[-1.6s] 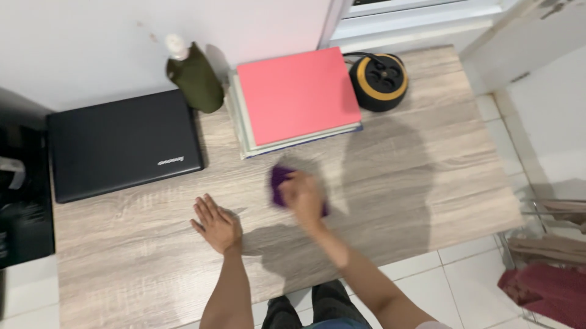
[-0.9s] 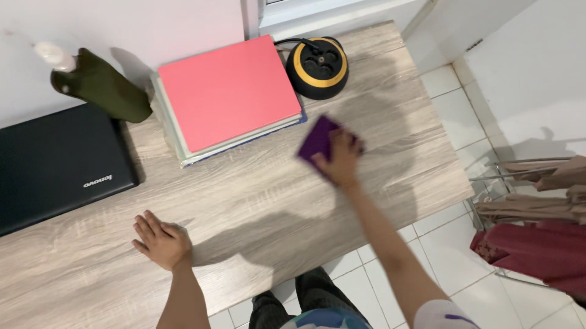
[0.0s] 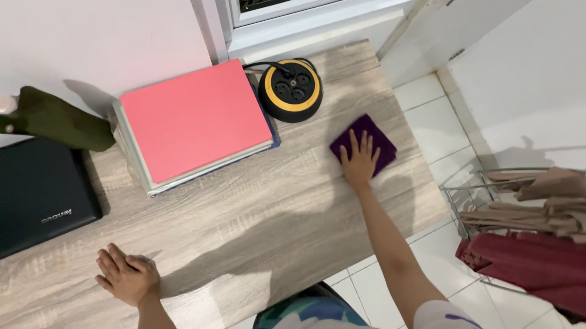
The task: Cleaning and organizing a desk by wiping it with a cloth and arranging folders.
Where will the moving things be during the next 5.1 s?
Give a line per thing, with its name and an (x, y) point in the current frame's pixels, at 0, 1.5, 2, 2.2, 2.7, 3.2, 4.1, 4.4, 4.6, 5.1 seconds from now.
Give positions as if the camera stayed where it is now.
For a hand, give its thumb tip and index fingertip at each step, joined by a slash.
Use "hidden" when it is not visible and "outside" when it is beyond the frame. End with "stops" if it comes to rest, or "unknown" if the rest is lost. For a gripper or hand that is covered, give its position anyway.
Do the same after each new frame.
folded purple cloth: (363, 147) (352, 61) (382, 104) (400, 150) (376, 237) (335, 285) (373, 222) stops
left hand: (129, 256)/(108, 244) (293, 163)/(277, 148) (291, 165)/(273, 149) (293, 178)/(278, 159) (324, 295)/(307, 282) (317, 328)/(303, 318) (330, 320)/(328, 310) outside outside outside/(318, 321)
right hand: (338, 149)/(349, 130) (334, 73)/(335, 49) (368, 116)/(373, 93) (383, 163)/(389, 139) (368, 276)/(358, 239) (345, 277)/(333, 279) (368, 290)/(367, 290) (340, 229)/(334, 231) (342, 233)/(334, 236) (371, 219)/(363, 219)

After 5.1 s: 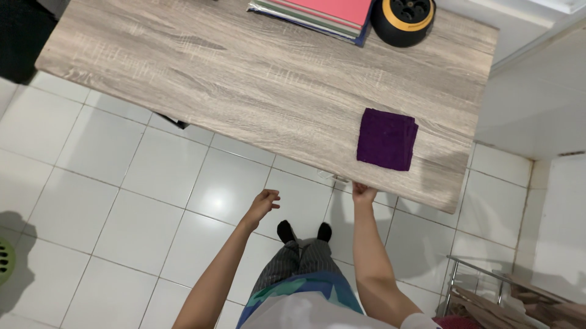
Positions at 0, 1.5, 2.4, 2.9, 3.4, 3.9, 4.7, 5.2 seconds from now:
wooden desk drawer: hidden (359, 205) (351, 181) hidden hidden hidden hidden hidden
wooden cabinet door: hidden hidden hidden hidden hidden (371, 217) (394, 208) (394, 225)
left hand: (275, 194)/(278, 192) (313, 210)/(307, 209) (290, 225)/(290, 222) (269, 202)/(267, 199) (276, 175)/(286, 147) (284, 176)/(289, 147) (301, 164)/(296, 134) (330, 137)/(321, 116)
right hand: (376, 175)/(369, 171) (357, 221)/(353, 222) (360, 182)/(362, 181) (359, 174)/(356, 170) (321, 164)/(324, 162) (363, 244)/(366, 241) (395, 253)/(394, 252) (365, 186)/(370, 178)

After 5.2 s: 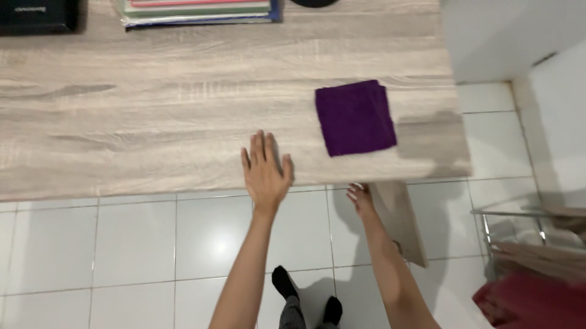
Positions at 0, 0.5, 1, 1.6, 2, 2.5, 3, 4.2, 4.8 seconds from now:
folded purple cloth: (355, 118) (355, 118) (355, 118) (355, 118) (355, 118) (355, 118) (355, 118) (405, 162) (308, 152)
wooden cabinet door: (400, 219) (400, 219) (400, 219) (400, 219) (380, 213) (316, 189) hidden hidden hidden
left hand: (286, 153)/(267, 133) (281, 139)/(269, 119) (276, 130)/(265, 110) (280, 138)/(270, 118) (282, 145)/(269, 122) (281, 149)/(269, 126) (282, 151)/(270, 128) (287, 155)/(284, 142) (337, 157)/(311, 129)
right hand: (351, 187)/(353, 176) (338, 154)/(343, 146) (308, 156)/(313, 150) (316, 173)/(322, 166) (396, 229)/(405, 220) (322, 184)/(331, 186) (312, 164)/(312, 161) (380, 167)/(385, 144) (348, 150)/(343, 138)

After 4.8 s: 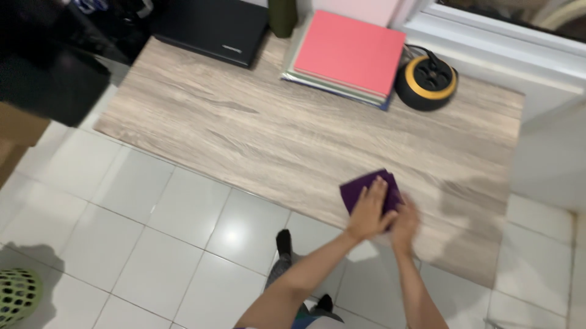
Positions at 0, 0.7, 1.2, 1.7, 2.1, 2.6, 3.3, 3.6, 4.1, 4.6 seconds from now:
folded purple cloth: (371, 197) (349, 193) (294, 147) (229, 100) (188, 74) (138, 69) (161, 98) (161, 90) (129, 77) (135, 131)
left hand: (395, 212)/(381, 182) (354, 201)/(361, 179) (301, 152)/(302, 130) (237, 101)/(232, 82) (194, 74)/(193, 56) (148, 70)/(142, 52) (156, 92)/(147, 82) (99, 127)/(85, 128) (94, 141)/(80, 144) (86, 137)/(81, 143)
right hand: (404, 208)/(402, 196) (413, 223)/(432, 221) unknown

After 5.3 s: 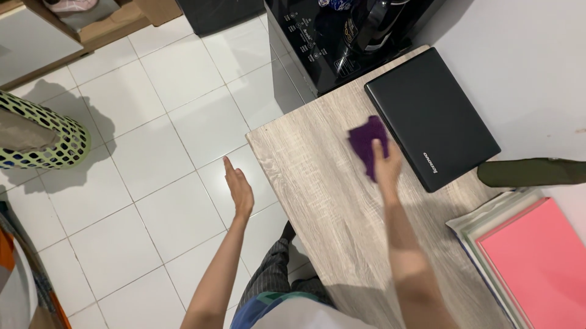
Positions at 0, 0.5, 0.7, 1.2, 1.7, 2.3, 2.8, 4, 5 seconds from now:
folded purple cloth: (369, 146) (271, 198) (347, 152) (386, 137) (351, 138) (277, 123) (278, 180) (285, 191) (354, 128)
right hand: (374, 141)/(379, 142) (272, 200)/(270, 187) (350, 150)/(342, 151) (395, 137)/(382, 129) (335, 141)/(361, 128) (265, 133)/(269, 111) (270, 203)/(262, 183) (267, 212)/(268, 188) (345, 134)/(359, 111)

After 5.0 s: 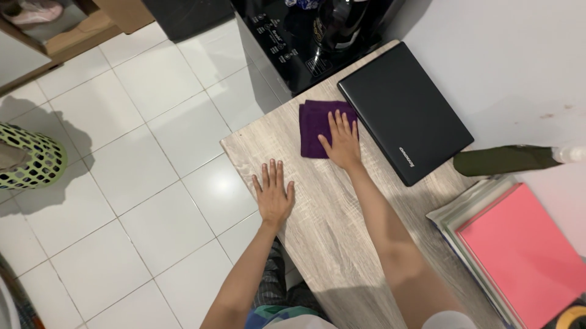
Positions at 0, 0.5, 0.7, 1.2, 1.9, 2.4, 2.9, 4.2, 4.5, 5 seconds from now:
folded purple cloth: (328, 129) (379, 214) (403, 268) (366, 239) (250, 168) (268, 220) (335, 321) outside outside (432, 281)
left hand: (292, 182)/(278, 162) (292, 180)/(279, 160) (292, 181)/(279, 161) (294, 183)/(279, 162) (194, 245)/(158, 239) (230, 240)/(195, 226) (263, 244)/(237, 224) (389, 290)/(383, 262) (391, 292)/(389, 267) (394, 297)/(393, 272)
right hand: (319, 135)/(332, 111) (370, 222)/(382, 198) (394, 276)/(402, 252) (346, 260)/(358, 228) (231, 194)/(232, 157) (262, 237)/(254, 211) outside/(325, 311) outside outside (412, 280)/(436, 262)

